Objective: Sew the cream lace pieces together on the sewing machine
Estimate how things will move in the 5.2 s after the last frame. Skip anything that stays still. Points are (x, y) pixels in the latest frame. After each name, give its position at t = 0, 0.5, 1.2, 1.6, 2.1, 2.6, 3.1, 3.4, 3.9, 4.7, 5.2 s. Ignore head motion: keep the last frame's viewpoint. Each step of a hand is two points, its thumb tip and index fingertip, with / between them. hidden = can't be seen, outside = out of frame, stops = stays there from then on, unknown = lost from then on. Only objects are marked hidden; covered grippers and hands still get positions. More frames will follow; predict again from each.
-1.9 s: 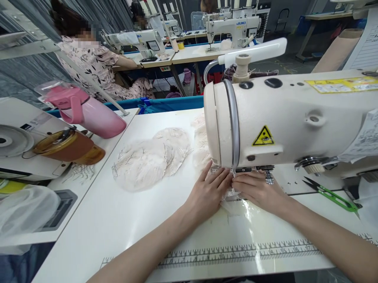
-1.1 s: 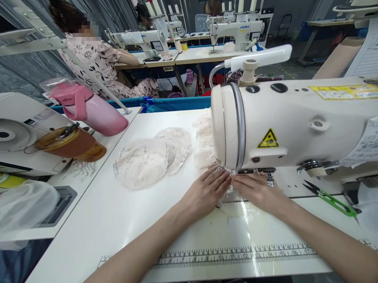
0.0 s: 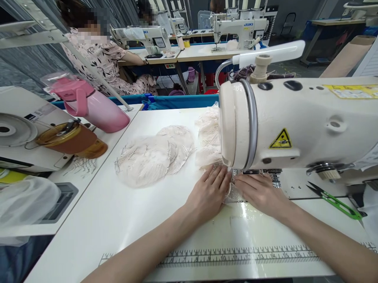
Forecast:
cream lace piece: (224, 182) (223, 178) (221, 172) (222, 173) (221, 176) (220, 177) (222, 180) (224, 180) (223, 177) (218, 170) (215, 167)
left hand: (223, 192)/(230, 175) (227, 194)/(233, 176) (226, 192)/(234, 180) (221, 188)/(231, 178) (227, 191)/(225, 196) (227, 199)/(234, 184) (224, 198)/(232, 178) (227, 197)/(233, 177) (232, 197)/(234, 177) (234, 197)/(239, 185) (230, 190)/(233, 184)
right hand: (243, 186)/(235, 184) (246, 184)/(236, 182) (250, 182)/(237, 178) (244, 184)/(235, 184) (238, 195)/(233, 194) (237, 202)/(232, 205) (237, 200)/(232, 203) (240, 198)/(233, 201) (244, 192)/(237, 195) (247, 183)/(243, 185) (242, 188)/(237, 190)

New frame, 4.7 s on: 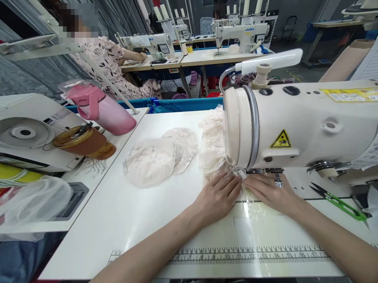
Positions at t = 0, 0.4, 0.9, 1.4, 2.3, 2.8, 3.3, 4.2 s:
cream lace piece: (222, 170) (219, 167) (217, 165) (217, 163) (217, 164) (216, 161) (214, 159) (215, 157)
left hand: (238, 196)/(242, 185) (233, 189)/(237, 184) (229, 181)/(232, 181) (231, 186)/(234, 177) (234, 187)/(238, 176) (232, 187)/(237, 175) (232, 186)/(235, 173) (231, 186)/(234, 173)
right hand: (250, 183)/(247, 184) (246, 188)/(240, 189) (244, 185)/(235, 186) unknown

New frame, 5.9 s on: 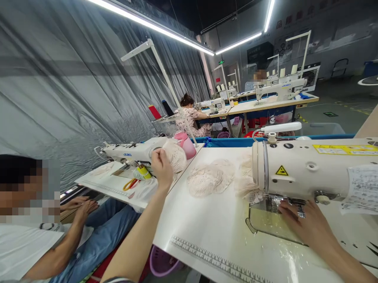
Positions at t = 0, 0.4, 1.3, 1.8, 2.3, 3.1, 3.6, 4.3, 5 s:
cream lace piece: (174, 156) (234, 241) (262, 237) (261, 234) (259, 232) (256, 216) (256, 213) (258, 209) (258, 215)
left hand: (168, 152)/(173, 154) (236, 195)/(236, 205) (276, 232)/(276, 209) (274, 229)/(275, 207) (273, 227)/(273, 206) (271, 259)/(266, 251) (248, 228)/(254, 230) (253, 220)/(256, 226) (265, 239)/(255, 243)
right hand: (283, 208)/(281, 207) (283, 207)/(280, 207) (290, 213)/(274, 204) unknown

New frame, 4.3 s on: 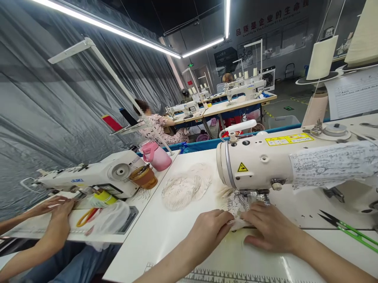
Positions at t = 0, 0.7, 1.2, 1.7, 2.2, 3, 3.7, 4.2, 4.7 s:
cream lace piece: (235, 208) (235, 214) (235, 209) (237, 207) (234, 206) (237, 206) (234, 201) (232, 200) (232, 198)
left hand: (229, 221)/(232, 226) (240, 238)/(232, 245) (243, 220)/(240, 229) (241, 218)/(240, 224) (239, 221)/(245, 218) (242, 218)/(248, 215) (231, 215)/(238, 213) (234, 212)/(242, 202) (239, 213)/(245, 201)
right hand: (247, 237)/(245, 223) (256, 220)/(255, 232) (254, 222)/(256, 234) (257, 220)/(249, 219) (251, 215)/(245, 219) (255, 209)/(249, 208) (246, 214)/(241, 216) (247, 211)/(244, 213) (254, 207)/(247, 207)

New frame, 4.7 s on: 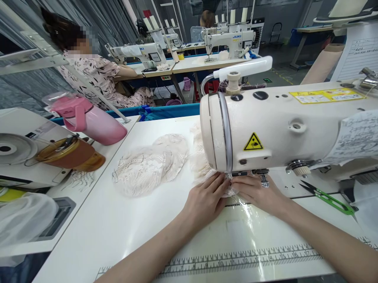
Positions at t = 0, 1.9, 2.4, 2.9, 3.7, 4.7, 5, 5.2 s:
cream lace piece: (214, 178) (210, 173) (210, 173) (210, 173) (209, 171) (207, 169) stops
left hand: (223, 194)/(231, 181) (219, 193)/(226, 182) (225, 193)/(226, 180) (229, 192)/(228, 179) (221, 191)/(226, 190) (225, 193)/(229, 180) stops

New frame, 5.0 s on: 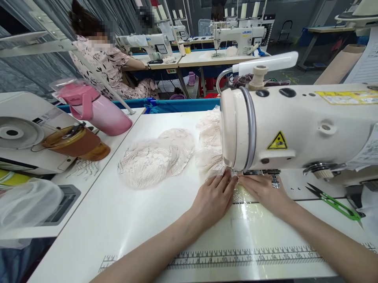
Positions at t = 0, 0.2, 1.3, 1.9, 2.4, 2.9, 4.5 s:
cream lace piece: (213, 164) (214, 163) (212, 162) (213, 162) (224, 153) (222, 153) hidden
cream lace piece: (145, 164) (145, 164) (145, 164) (145, 164) (145, 164) (144, 166) (225, 203)
left hand: (233, 191)/(237, 178) (234, 190)/(237, 178) (232, 186)/(234, 175) (232, 186)/(233, 175) (221, 139)/(225, 138) (153, 169)/(155, 168) (236, 188)/(240, 177)
right hand: (248, 181)/(239, 181) (248, 179)/(238, 179) (239, 188)/(236, 176) (249, 181)/(242, 177) (254, 185)/(245, 180) (248, 183)/(243, 181) (255, 185)/(239, 181)

